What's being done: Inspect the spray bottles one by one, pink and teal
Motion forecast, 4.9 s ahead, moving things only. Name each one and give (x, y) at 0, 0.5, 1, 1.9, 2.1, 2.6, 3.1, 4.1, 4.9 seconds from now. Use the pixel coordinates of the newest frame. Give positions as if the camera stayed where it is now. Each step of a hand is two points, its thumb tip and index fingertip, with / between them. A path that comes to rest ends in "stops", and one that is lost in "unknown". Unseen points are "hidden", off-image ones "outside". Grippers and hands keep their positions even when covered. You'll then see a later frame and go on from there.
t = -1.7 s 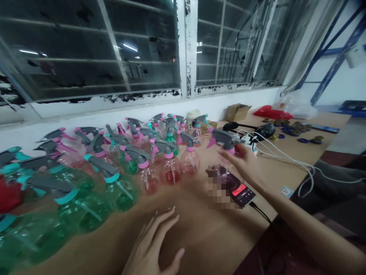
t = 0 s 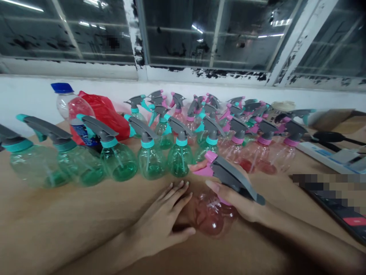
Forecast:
right hand: (207, 185)/(197, 171) (205, 185)/(198, 178) (208, 179)/(209, 187) unknown

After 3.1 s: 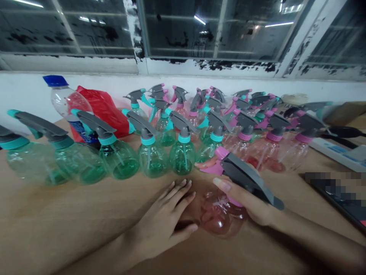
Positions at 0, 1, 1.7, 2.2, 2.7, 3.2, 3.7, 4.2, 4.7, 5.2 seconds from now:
right hand: (213, 184)/(204, 170) (213, 185)/(202, 170) (215, 185)/(214, 187) (214, 185)/(205, 172) (215, 185)/(205, 171) (215, 184)/(205, 171) (215, 180)/(211, 179) (215, 183)/(205, 168) stops

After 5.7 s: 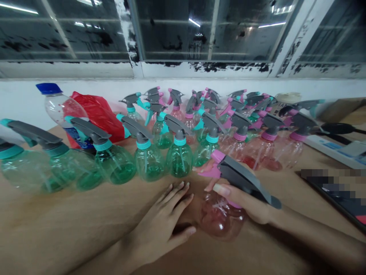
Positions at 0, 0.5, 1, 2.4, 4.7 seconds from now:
pink spray bottle: (225, 205) (226, 206) (232, 205) (308, 141) hidden
left hand: (194, 230)/(193, 196) (194, 230)/(195, 195) (201, 234)/(201, 186) (281, 214)/(317, 198) unknown

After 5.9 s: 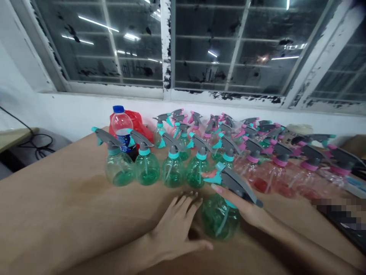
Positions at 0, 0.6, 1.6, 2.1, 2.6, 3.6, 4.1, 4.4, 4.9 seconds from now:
left hand: (216, 253)/(206, 200) (207, 253)/(204, 205) (204, 250)/(205, 206) stops
right hand: (215, 187)/(205, 176) (215, 196)/(207, 181) unknown

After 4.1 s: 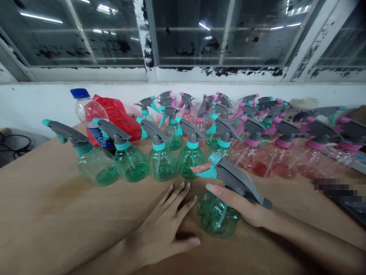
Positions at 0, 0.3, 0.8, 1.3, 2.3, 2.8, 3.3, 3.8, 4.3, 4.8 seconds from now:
right hand: (208, 188)/(197, 174) (207, 188)/(196, 172) (209, 189)/(202, 179) (208, 186)/(199, 175) (209, 187)/(200, 174) (214, 189)/(211, 194) (209, 188)/(199, 173) (209, 186)/(198, 172) (209, 188)/(198, 173) (211, 185)/(207, 184)

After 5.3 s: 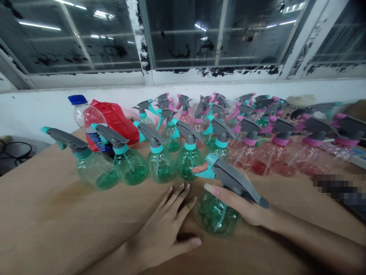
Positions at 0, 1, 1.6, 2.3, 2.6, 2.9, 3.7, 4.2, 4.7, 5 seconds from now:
teal spray bottle: (220, 206) (192, 220) (40, 249) (51, 182) (54, 177) stops
teal spray bottle: (94, 165) (94, 165) (94, 165) (89, 179) (84, 196) (107, 221) (226, 208) (222, 205) stops
left hand: (200, 245)/(196, 200) (203, 252)/(188, 195) (44, 258)/(43, 223) (54, 190)/(41, 171) (35, 232)/(1, 208) (107, 258)/(96, 213) (239, 256)/(216, 193) (212, 252)/(203, 192) (208, 246)/(203, 195) (206, 242)/(203, 198)
right hand: (207, 188)/(196, 174) (181, 201)/(172, 182) outside/(26, 191) (60, 153)/(84, 147) (50, 171)/(80, 161) (61, 202)/(94, 187) (211, 195)/(202, 178) (209, 183)/(197, 168) (211, 182)/(210, 189) (209, 183)/(198, 173)

